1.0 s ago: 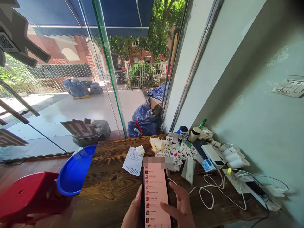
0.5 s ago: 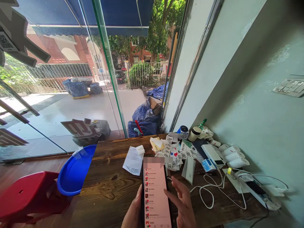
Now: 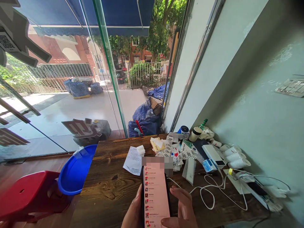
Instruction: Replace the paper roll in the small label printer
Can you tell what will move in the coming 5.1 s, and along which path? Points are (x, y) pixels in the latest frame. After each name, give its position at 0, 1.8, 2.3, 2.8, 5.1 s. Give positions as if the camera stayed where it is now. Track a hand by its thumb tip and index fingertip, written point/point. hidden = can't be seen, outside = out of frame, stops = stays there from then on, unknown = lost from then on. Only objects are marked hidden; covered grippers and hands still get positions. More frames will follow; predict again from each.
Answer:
black smartphone: (156, 195) hidden (156, 194) (155, 194) (150, 183)
right hand: (166, 219)/(172, 192) (172, 217)/(158, 193) (166, 213)/(158, 181) (166, 212)/(156, 183) unknown

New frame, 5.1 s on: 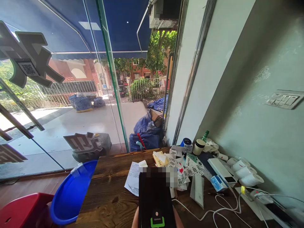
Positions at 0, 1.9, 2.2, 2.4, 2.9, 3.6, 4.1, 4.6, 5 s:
black smartphone: (155, 205) hidden (155, 213) (155, 214) (156, 214) (156, 217) stops

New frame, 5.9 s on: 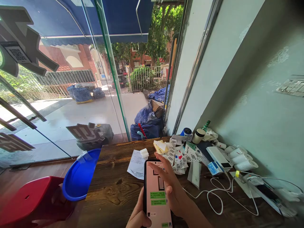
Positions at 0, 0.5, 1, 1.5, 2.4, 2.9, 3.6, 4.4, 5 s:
left hand: (147, 222)/(146, 185) (147, 221)/(151, 183) (148, 220)/(148, 183) (143, 221)/(148, 183) (142, 222)/(146, 183) (142, 220)/(149, 184) (142, 219)/(146, 182) (156, 214)/(151, 181) (145, 216)/(146, 183)
right hand: (166, 190)/(149, 163) (169, 189)/(151, 163) (170, 187)/(155, 159) (171, 205)/(153, 173) (170, 186)/(164, 166) (163, 177)/(156, 174) (173, 197)/(163, 167) (176, 189)/(165, 165) (174, 189)/(163, 165)

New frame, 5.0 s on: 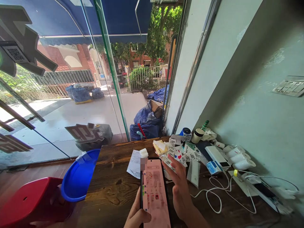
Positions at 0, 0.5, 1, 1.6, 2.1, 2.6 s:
left hand: (145, 216)/(146, 183) (153, 227)/(149, 182) (151, 224)/(147, 181) (150, 219)/(146, 181) (144, 213)/(149, 184) (138, 203)/(150, 183)
right hand: (174, 189)/(163, 165) (176, 191)/(159, 177) (164, 181)/(158, 169) (167, 189)/(159, 164) (175, 190)/(167, 162) (174, 226)/(155, 209)

